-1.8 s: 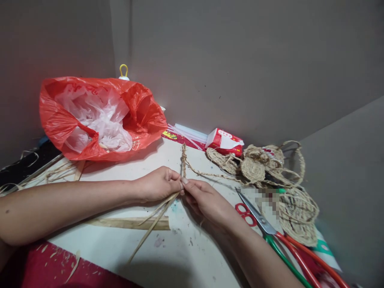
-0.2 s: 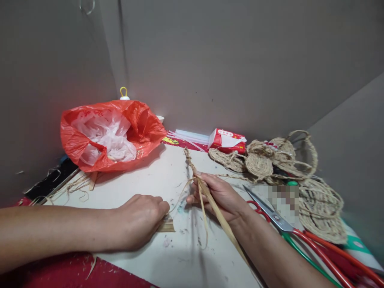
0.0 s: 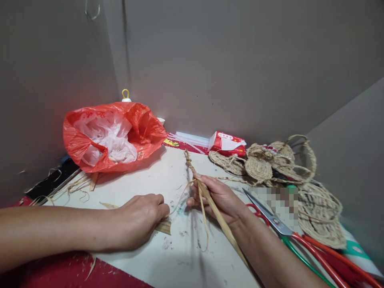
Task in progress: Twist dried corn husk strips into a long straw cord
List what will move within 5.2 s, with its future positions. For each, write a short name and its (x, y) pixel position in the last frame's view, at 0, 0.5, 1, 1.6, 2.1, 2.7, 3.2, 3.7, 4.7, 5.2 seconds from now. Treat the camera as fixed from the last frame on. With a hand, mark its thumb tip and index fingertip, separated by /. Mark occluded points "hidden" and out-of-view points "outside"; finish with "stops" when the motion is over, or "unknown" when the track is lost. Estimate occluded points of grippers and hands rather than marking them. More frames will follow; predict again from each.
twisted straw cord: (194, 173) (193, 172) (193, 171) (192, 169) (192, 168) (189, 173) (185, 173) (184, 173) (182, 172) (178, 173)
wide corn husk strip: (157, 224) (141, 219) (148, 204) (146, 225) (162, 236) (165, 231) (169, 226) (169, 216) (165, 224) (164, 232)
left hand: (157, 216)/(158, 223) (152, 235)/(154, 239) (159, 181)/(155, 185) (164, 193)/(162, 193) (178, 194)/(174, 187) (171, 191)/(175, 185) (179, 192)/(175, 182) (98, 124)/(106, 114) (180, 183)/(175, 183) (177, 183)/(174, 185)
right hand: (193, 175)/(200, 185) (193, 175)/(202, 187) (194, 174)/(203, 185) (194, 173)/(203, 184) (193, 172)/(203, 184) (186, 175)/(195, 189) (181, 176)/(192, 192) (181, 176)/(193, 192) (181, 179)/(187, 192) (177, 182)/(186, 196)

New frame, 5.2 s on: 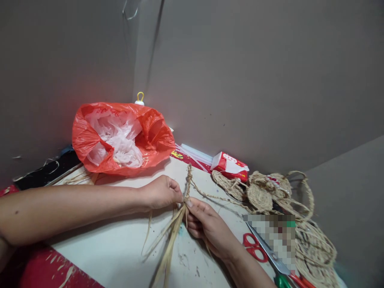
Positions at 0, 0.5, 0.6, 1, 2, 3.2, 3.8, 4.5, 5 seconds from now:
twisted straw cord: (187, 189) (190, 191) (190, 191) (189, 193) (187, 191) (187, 195) (188, 194) (188, 198) (188, 191)
wide corn husk strip: (169, 254) (169, 265) stops
left hand: (185, 200)/(181, 201) (182, 204)/(183, 209) (183, 210)/(186, 207) (182, 217)/(185, 211) (186, 208)/(180, 216) (189, 212)/(183, 216) (188, 212)/(186, 222) (191, 213)/(187, 221) (191, 209)/(183, 214)
right hand: (186, 199)/(192, 215) (182, 199)/(184, 217) (182, 199)/(185, 220) (182, 202)/(191, 220) (182, 208)/(187, 221) (187, 215)/(186, 229) (184, 210)/(184, 226) (179, 239)/(175, 237) (187, 198)/(184, 209)

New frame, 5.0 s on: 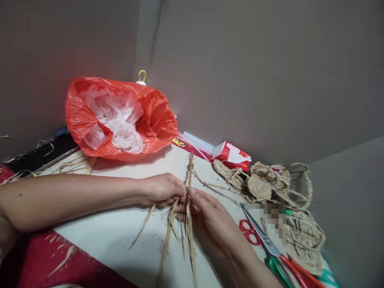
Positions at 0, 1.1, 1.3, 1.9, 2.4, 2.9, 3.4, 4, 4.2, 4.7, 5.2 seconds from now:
left hand: (192, 195)/(184, 200) (190, 198)/(185, 206) (184, 198)/(179, 204) (172, 214)/(176, 211) (185, 186)/(190, 186) (183, 197)/(187, 210) (186, 199)/(180, 203) (190, 197)/(180, 203) (189, 199)/(181, 205) (192, 196)/(184, 204) (200, 202)/(190, 211)
right hand: (189, 184)/(184, 194) (189, 195)/(196, 211) (185, 193)/(198, 208) (182, 192)/(193, 212) (187, 191)/(191, 205) (186, 196)/(188, 209) (185, 202)/(187, 215) (179, 204)/(183, 222) (178, 211)/(178, 219) (199, 210)/(208, 238) (185, 190)/(190, 211)

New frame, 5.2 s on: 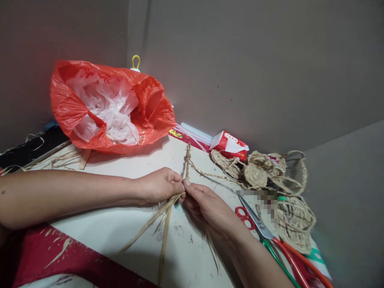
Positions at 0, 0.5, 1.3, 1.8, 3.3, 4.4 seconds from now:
twisted straw cord: (187, 170) (191, 171) (198, 167) (203, 167) (204, 164) (210, 158)
wide corn husk strip: (164, 240) (164, 240) (164, 240) (157, 236) (179, 250) (191, 238)
left hand: (196, 192)/(187, 201) (189, 185)/(184, 195) (170, 160)/(163, 166) (174, 190)/(175, 190) (193, 206)/(195, 204) unknown
right hand: (181, 180)/(187, 201) (187, 181)/(199, 198) (198, 176)/(214, 196) (207, 171)/(217, 190) (210, 167)/(205, 187) (209, 164)/(204, 183)

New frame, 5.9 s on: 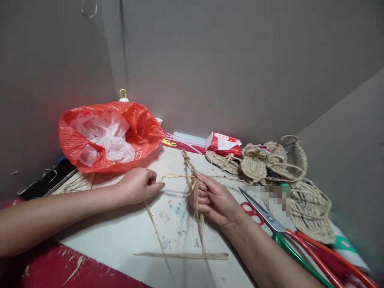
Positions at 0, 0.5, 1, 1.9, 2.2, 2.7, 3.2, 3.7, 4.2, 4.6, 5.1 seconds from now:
twisted straw cord: (192, 168) (181, 174) (181, 175) (179, 174) (180, 174) (178, 174) (178, 174) stops
thin corn husk strip: (155, 227) (163, 233) (146, 180) (139, 218) (144, 214) (147, 219) (154, 217) (164, 210) hidden hidden hidden
left hand: (164, 185)/(153, 189) (150, 195)/(136, 200) (145, 184)/(146, 185) (177, 192)/(175, 188) (174, 191)/(177, 189) (176, 190)/(175, 192) (175, 188)/(174, 193) (172, 187)/(170, 190) (172, 193)/(176, 194) (172, 201)/(177, 197) (171, 187)/(176, 189)
right hand: (195, 171)/(207, 189) (180, 182)/(191, 198) (180, 184)/(193, 201) (181, 184)/(190, 201) (179, 184)/(189, 201) (178, 184)/(187, 201) (176, 184)/(186, 200) (173, 188)/(183, 202) (171, 186)/(180, 199) (168, 189)/(182, 204) (168, 191)/(179, 202)

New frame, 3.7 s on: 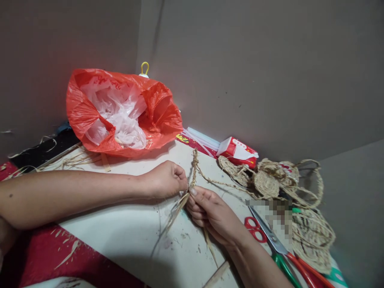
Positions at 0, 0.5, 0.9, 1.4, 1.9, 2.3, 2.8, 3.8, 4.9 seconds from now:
left hand: (187, 186)/(185, 189) (187, 194)/(191, 196) (184, 201)/(189, 198) (186, 187)/(190, 190) (185, 195)/(184, 206) (190, 198)/(185, 207) (185, 197)/(178, 200) (192, 200)/(187, 205) (193, 198)/(187, 202)
right hand: (189, 188)/(196, 205) (188, 187)/(193, 201) (186, 189)/(195, 207) (185, 191)/(192, 205) (185, 199)/(185, 209) (185, 200)/(186, 211) (191, 201)/(198, 216) (171, 225)/(171, 236) (190, 192)/(202, 210)

